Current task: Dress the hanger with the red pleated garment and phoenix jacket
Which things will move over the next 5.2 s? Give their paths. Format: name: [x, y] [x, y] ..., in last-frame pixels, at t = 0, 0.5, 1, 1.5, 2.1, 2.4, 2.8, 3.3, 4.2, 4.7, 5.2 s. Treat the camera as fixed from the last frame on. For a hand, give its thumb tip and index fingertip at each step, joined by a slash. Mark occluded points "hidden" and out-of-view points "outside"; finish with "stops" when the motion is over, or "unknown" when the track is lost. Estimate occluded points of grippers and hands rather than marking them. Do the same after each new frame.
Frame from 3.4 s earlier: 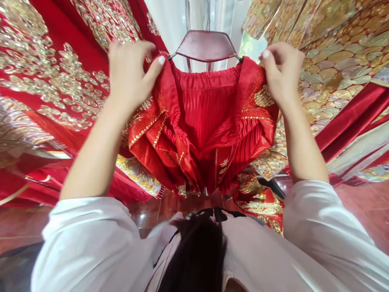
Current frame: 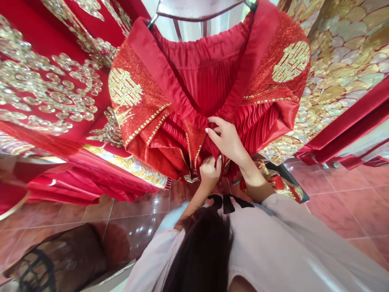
red pleated skirt: [205, 105] [206, 108] [200, 111] [202, 111] [206, 106] [207, 107] [206, 105] [206, 105] [209, 114] stops
left hand: [219, 158]/[219, 164] [214, 160]/[214, 156] [212, 145]/[216, 154] [212, 151]/[215, 162] [199, 156]/[202, 152] [207, 144]/[206, 146] [205, 145]/[195, 146] [137, 166]/[143, 168] [139, 104]/[140, 117] [204, 106]/[198, 105] [210, 94]/[205, 94]
right hand: [206, 130]/[204, 125] [219, 153]/[222, 159] [225, 132]/[227, 133] [217, 146]/[220, 156] [209, 150]/[207, 151] [209, 150]/[209, 154] [208, 150]/[209, 154] [208, 151]/[209, 156] [264, 98]/[262, 103] [229, 96]/[224, 92] [221, 77]/[219, 83]

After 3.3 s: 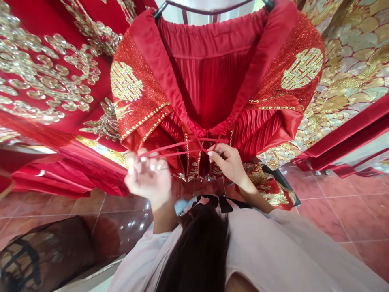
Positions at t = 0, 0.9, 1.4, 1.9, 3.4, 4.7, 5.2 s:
red pleated skirt: [210, 105] [211, 113] [211, 114] [210, 113] [210, 120] [210, 120] [213, 114]
left hand: [132, 163]/[139, 166] [139, 98]/[139, 112] [207, 106]/[200, 104] [215, 94]/[209, 94] [218, 79]/[211, 81] [187, 63]/[182, 43] [126, 1]/[140, 34]
right hand: [208, 152]/[208, 157] [269, 103]/[267, 108] [234, 97]/[228, 93] [227, 77]/[225, 83] [219, 74]/[218, 79] [275, 41]/[279, 31] [296, 16]/[302, 38]

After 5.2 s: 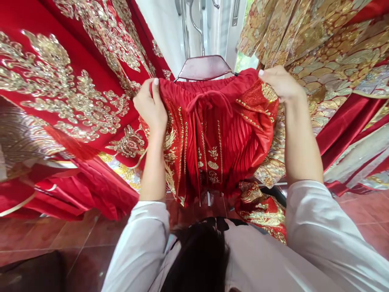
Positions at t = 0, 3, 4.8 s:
red pleated skirt: [208, 136] [205, 125] [205, 125]
red and gold phoenix jacket: [263, 211] [206, 173] [213, 159]
left hand: [155, 77]/[159, 89] [197, 178]/[201, 174] [169, 157]/[176, 153]
right hand: [255, 78]/[261, 89] [204, 170]/[212, 167] [250, 120]/[259, 130]

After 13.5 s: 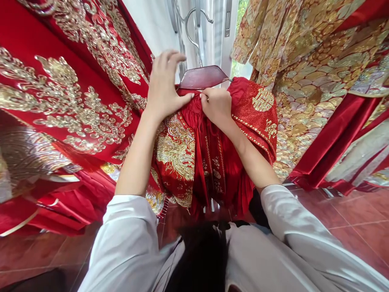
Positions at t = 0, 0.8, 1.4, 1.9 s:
dark red hanger: [204, 78] [215, 73] stops
left hand: [197, 96]/[202, 62] [213, 93]/[223, 83] [213, 88]/[218, 88] [213, 91]/[219, 93]
right hand: [203, 93]/[204, 99] [205, 92]/[210, 95] [205, 91]/[203, 100] [237, 80]/[232, 72]

